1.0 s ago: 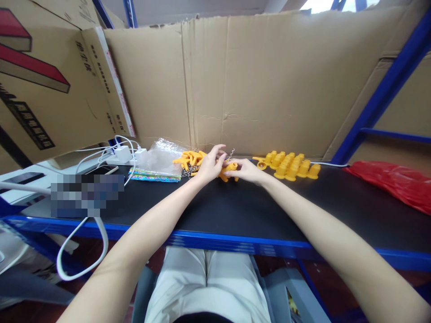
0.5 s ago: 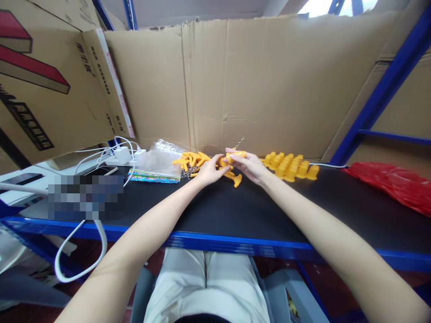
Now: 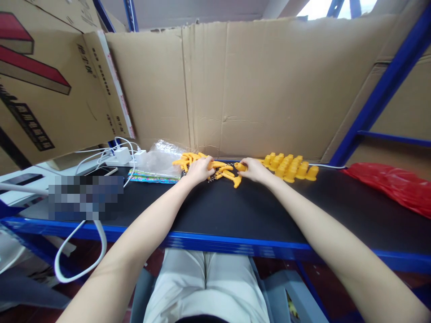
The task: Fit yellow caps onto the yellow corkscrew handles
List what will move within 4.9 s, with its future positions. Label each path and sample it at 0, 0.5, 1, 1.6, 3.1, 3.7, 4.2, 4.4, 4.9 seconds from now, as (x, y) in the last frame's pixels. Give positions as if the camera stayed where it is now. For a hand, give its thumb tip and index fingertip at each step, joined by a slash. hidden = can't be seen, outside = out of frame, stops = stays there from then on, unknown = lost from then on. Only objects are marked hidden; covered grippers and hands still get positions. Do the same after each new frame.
yellow plastic cap: (240, 167) (244, 166) (235, 165) stops
right hand: (240, 173)/(240, 169) (246, 170)/(244, 166) (236, 169)/(229, 162) (237, 159)/(237, 159) (238, 153)/(238, 168) (239, 164)/(238, 157) (240, 160)/(240, 164) (240, 156)/(242, 167) (239, 153)/(241, 167)

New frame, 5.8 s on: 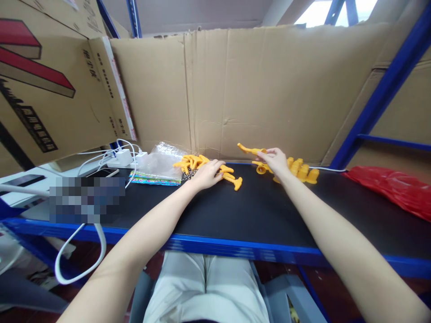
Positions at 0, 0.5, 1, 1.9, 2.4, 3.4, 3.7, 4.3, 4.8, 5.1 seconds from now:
yellow corkscrew handle: (244, 149) (250, 161) (245, 163) (244, 163) (244, 163) (244, 163) (244, 163) hidden hidden hidden
yellow plastic cap: (259, 153) (258, 164) (255, 166) (255, 169) (254, 170) (255, 170) (255, 170) hidden hidden hidden
yellow corkscrew handle: (234, 181) (236, 182) (237, 183) (224, 170) (222, 167) (219, 163) (218, 166) stops
yellow plastic cap: hidden hidden hidden hidden hidden (279, 177) (268, 174) (245, 167) (235, 167) (235, 165)
left hand: (223, 174)/(227, 164) (230, 185)/(237, 181) (240, 190)/(242, 181) (228, 163)/(234, 157) (223, 175)/(227, 162) (216, 167)/(212, 163) (215, 170)/(213, 165) (218, 172)/(214, 166) (217, 172)/(216, 166) (214, 172)/(215, 165)
right hand: (257, 152)/(266, 152) (253, 169)/(257, 164) (253, 173)/(259, 168) (251, 174)/(255, 168) (254, 172)/(255, 170) (283, 170)/(282, 169) unknown

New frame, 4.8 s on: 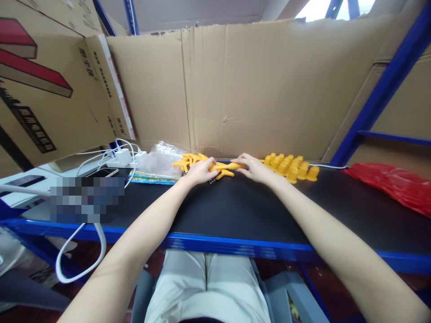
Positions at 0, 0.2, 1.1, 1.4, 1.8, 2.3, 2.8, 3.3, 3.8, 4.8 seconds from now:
yellow corkscrew handle: (219, 166) (218, 166) (217, 164) (216, 164) (216, 163) (216, 164) (217, 165) (217, 165) (217, 165) (228, 149)
yellow plastic cap: (235, 165) (234, 163) (235, 164) (233, 163) (232, 161) (233, 162) (234, 163) (233, 163) (234, 163) (245, 150)
left hand: (217, 171)/(216, 165) (213, 171)/(214, 164) (213, 168)/(214, 161) (212, 168)/(213, 161) (212, 168)/(213, 160) (213, 169)/(214, 162) (219, 170)/(215, 163) (220, 170)/(214, 163) (221, 170)/(215, 163) (223, 170)/(219, 150)
right hand: (237, 170)/(230, 162) (238, 168)/(237, 159) (240, 154)/(240, 171) (238, 162)/(236, 163) (237, 162)/(238, 162) (237, 162)/(240, 163) (236, 158)/(240, 165) (236, 165)/(238, 161) (237, 162)/(238, 163) (247, 153)/(251, 150)

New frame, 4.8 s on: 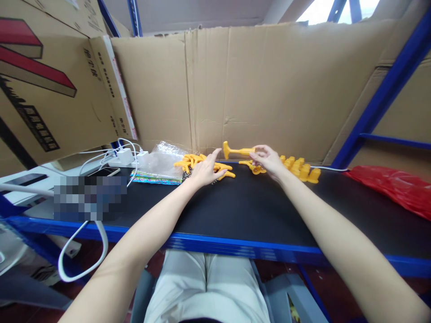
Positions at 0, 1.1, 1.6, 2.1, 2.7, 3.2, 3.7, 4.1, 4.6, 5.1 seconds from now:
yellow corkscrew handle: (230, 150) (244, 162) stops
yellow plastic cap: (247, 152) (250, 169) (247, 168) stops
yellow corkscrew handle: (228, 174) (228, 174) (228, 174) (228, 174) (228, 174) (226, 174) (219, 180) (222, 181) (225, 183) (213, 167)
yellow plastic cap: hidden hidden hidden hidden hidden hidden (281, 173) (275, 174) (257, 176) (252, 171)
left hand: (225, 171)/(221, 152) (223, 182)/(226, 181) (223, 182)/(225, 180) (222, 179)/(225, 179) (222, 179)/(225, 180) (222, 166)/(221, 166) (222, 162)/(222, 156) (232, 177)/(228, 178) (230, 185)/(230, 179) (215, 168)/(209, 170)
right hand: (248, 155)/(253, 151) (256, 173)/(256, 167) (255, 169)/(257, 167) (259, 170)/(262, 167) (259, 170)/(258, 166) (274, 161)/(272, 157) (283, 166)/(283, 164) (278, 170)/(279, 166) (254, 176)/(255, 171) (250, 178)/(250, 172)

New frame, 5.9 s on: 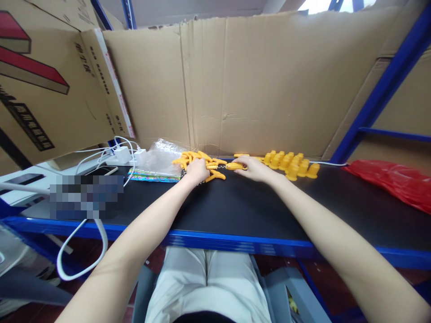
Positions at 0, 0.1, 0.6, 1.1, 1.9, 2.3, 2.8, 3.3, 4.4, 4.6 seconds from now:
left hand: (209, 171)/(206, 167) (208, 172)/(205, 167) (209, 172)/(207, 165) (215, 168)/(216, 165) (213, 166)/(215, 163) (212, 166)/(214, 163) (214, 166)/(215, 162) (214, 165)/(215, 160) (219, 166)/(215, 161) (219, 166)/(215, 160)
right hand: (236, 171)/(231, 165) (237, 171)/(232, 165) (234, 171)/(229, 165) (236, 168)/(229, 161) (236, 159)/(235, 164) (235, 164)/(236, 166) (238, 152)/(239, 171) (237, 165)/(235, 156) stops

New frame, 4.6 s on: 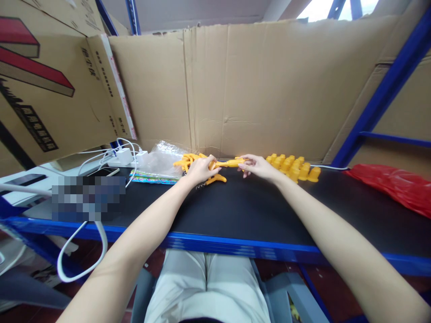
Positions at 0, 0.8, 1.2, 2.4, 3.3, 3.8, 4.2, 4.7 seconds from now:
yellow corkscrew handle: (219, 164) (219, 164) (219, 161) (239, 157) stops
yellow plastic cap: hidden hidden hidden hidden (292, 177) (277, 180) (246, 172) (239, 176)
left hand: (220, 169)/(216, 163) (220, 168)/(217, 163) (222, 170)/(220, 155) (218, 180)/(223, 178) (222, 175)/(220, 172) (224, 174)/(218, 176) (224, 183)/(217, 183) (223, 182)/(217, 182)
right hand: (238, 166)/(237, 161) (239, 163)/(239, 166) (242, 158)/(243, 158) (244, 169)/(244, 167) (287, 160)/(290, 159) (270, 173)/(278, 172) (243, 180)/(246, 175) (242, 179)/(236, 177)

